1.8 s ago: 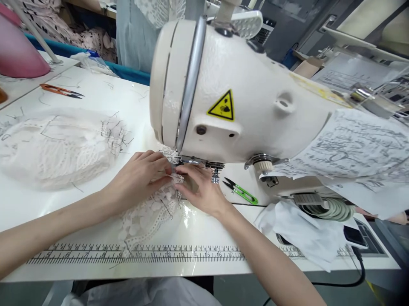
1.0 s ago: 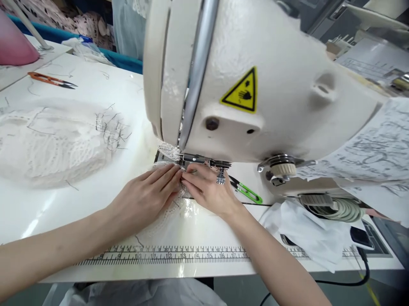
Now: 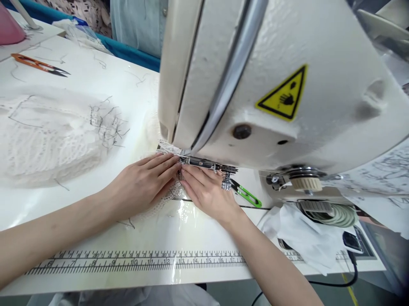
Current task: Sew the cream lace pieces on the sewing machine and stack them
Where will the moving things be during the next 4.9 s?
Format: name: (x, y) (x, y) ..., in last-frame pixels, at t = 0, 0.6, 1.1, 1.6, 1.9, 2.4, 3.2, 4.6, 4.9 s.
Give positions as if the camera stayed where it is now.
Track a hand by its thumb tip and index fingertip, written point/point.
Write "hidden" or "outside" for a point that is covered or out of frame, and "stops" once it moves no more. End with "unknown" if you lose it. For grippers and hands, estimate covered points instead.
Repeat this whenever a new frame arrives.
cream lace piece: (160, 186) (160, 181) (164, 176) (162, 172) (169, 170) (166, 168) (166, 163) (164, 159) (164, 159)
left hand: (175, 182)/(181, 167) (176, 181)/(181, 166) (169, 210)/(174, 183) (164, 189)/(165, 180) (160, 174)/(166, 183) (164, 184)/(182, 174) (169, 181)/(184, 170) (158, 174)/(176, 169) (159, 176)/(176, 167)
right hand: (183, 180)/(181, 172) (183, 180)/(181, 172) (195, 183)/(179, 177) (184, 182)/(176, 183) (186, 181)/(177, 174) (185, 181)/(178, 183) (190, 179)/(181, 180) (179, 177)/(174, 182) (181, 178)/(176, 182)

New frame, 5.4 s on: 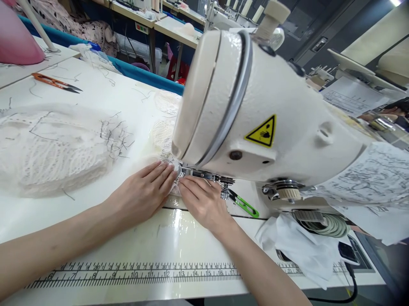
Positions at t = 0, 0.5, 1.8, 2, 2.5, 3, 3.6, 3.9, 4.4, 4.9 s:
left hand: (169, 190)/(176, 176) (167, 191)/(178, 178) (165, 188)/(174, 182) (166, 193)/(164, 198) (168, 194)/(158, 203) (166, 202)/(184, 184) (161, 200)/(183, 182) (163, 199)/(183, 181) stops
right hand: (186, 188)/(179, 188) (190, 186)/(182, 184) (186, 186)/(180, 189) (182, 195)/(177, 199) (174, 203)/(170, 207) (175, 203)/(170, 207) (173, 205)/(169, 209) (176, 203)/(171, 207) (187, 196)/(178, 202) (193, 191)/(184, 196)

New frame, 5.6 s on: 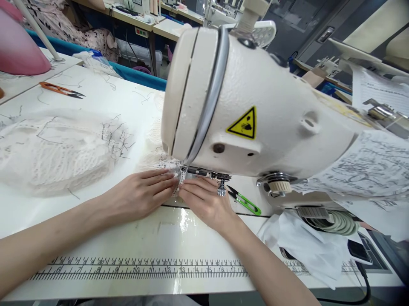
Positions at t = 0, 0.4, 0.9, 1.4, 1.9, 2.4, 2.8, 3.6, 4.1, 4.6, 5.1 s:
cream lace piece: (161, 162) (160, 159) (158, 156) (157, 154) (156, 153) (157, 153) stops
left hand: (168, 194)/(177, 189) (167, 187)/(174, 184) (168, 186)/(175, 179) (171, 189)/(180, 177) (172, 188)/(181, 176) stops
right hand: (186, 190)/(179, 194) (186, 187)/(178, 191) (187, 184)/(177, 186) (188, 179)/(182, 181) (189, 177)/(183, 175) (186, 185)/(184, 178) (185, 186)/(182, 178) (186, 184)/(183, 178) (187, 184)/(183, 178) (183, 187)/(181, 177) (182, 186)/(180, 175)

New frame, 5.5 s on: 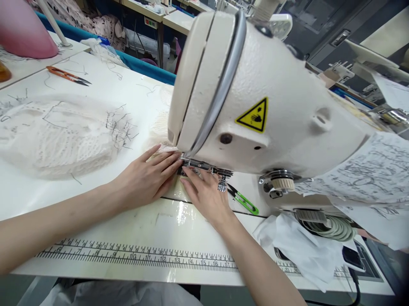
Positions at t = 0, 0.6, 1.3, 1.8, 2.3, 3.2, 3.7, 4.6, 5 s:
cream lace piece: (68, 138) (68, 138) (76, 138) outside (157, 212) (160, 205) (162, 207) (163, 201) (163, 200)
left hand: (175, 178)/(183, 166) (128, 146)/(128, 145) (44, 111)/(52, 118) unknown
right hand: (184, 179)/(184, 169) (193, 173)/(194, 169) (193, 174)/(192, 169) (191, 176)/(191, 169) (195, 172)/(192, 167) (200, 182)/(186, 178) (195, 183)/(184, 173) (197, 185)/(188, 169) (198, 182)/(188, 169)

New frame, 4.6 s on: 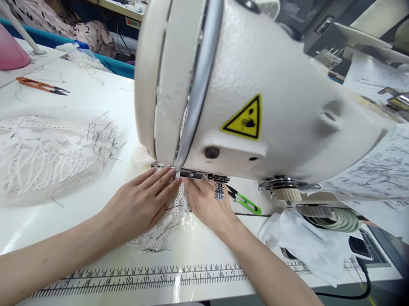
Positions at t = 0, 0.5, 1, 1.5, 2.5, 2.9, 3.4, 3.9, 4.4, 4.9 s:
cream lace piece: (160, 212) (159, 213) (163, 191) (161, 190) (163, 191) (163, 191) (162, 189) (161, 185) (160, 182) (160, 178)
left hand: (170, 201)/(182, 180) (170, 201)/(184, 181) (160, 251)/(166, 239) (157, 221)/(160, 203) (160, 209)/(174, 195) (164, 209)/(175, 194) (161, 206)/(174, 193) (153, 197)/(170, 184) (149, 195)/(169, 181) (153, 196)/(175, 180)
right hand: (195, 191)/(182, 175) (195, 187)/(182, 175) (203, 191)/(187, 192) (184, 204)/(183, 207) (182, 200)/(174, 201) (184, 196)/(179, 200) (183, 196)/(174, 198) (176, 194)/(168, 198) (179, 192)/(170, 195) (186, 188)/(177, 190)

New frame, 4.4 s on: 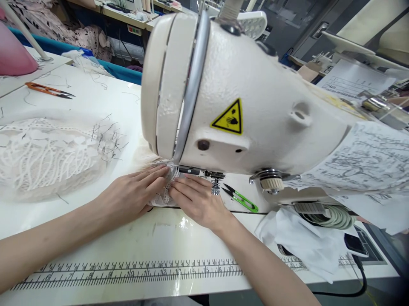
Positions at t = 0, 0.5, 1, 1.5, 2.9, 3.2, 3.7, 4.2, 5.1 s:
cream lace piece: (161, 180) (161, 176) (162, 174) (160, 171) (157, 166) (157, 166) (158, 164) (158, 163) (156, 158)
left hand: (150, 192)/(169, 179) (154, 194)/(175, 179) (163, 193)/(178, 178) (160, 193)/(179, 185) (162, 193)/(178, 179) (167, 192)/(177, 178) (170, 192)/(178, 179) (162, 192)/(179, 183) (159, 186)/(171, 180)
right hand: (179, 190)/(170, 193) (185, 186)/(177, 188) (189, 182)/(180, 182) (189, 181)/(180, 180) (183, 187)/(175, 189) (186, 184)/(177, 186) (190, 181)/(182, 180) (188, 183)/(178, 180) (173, 184)/(173, 179)

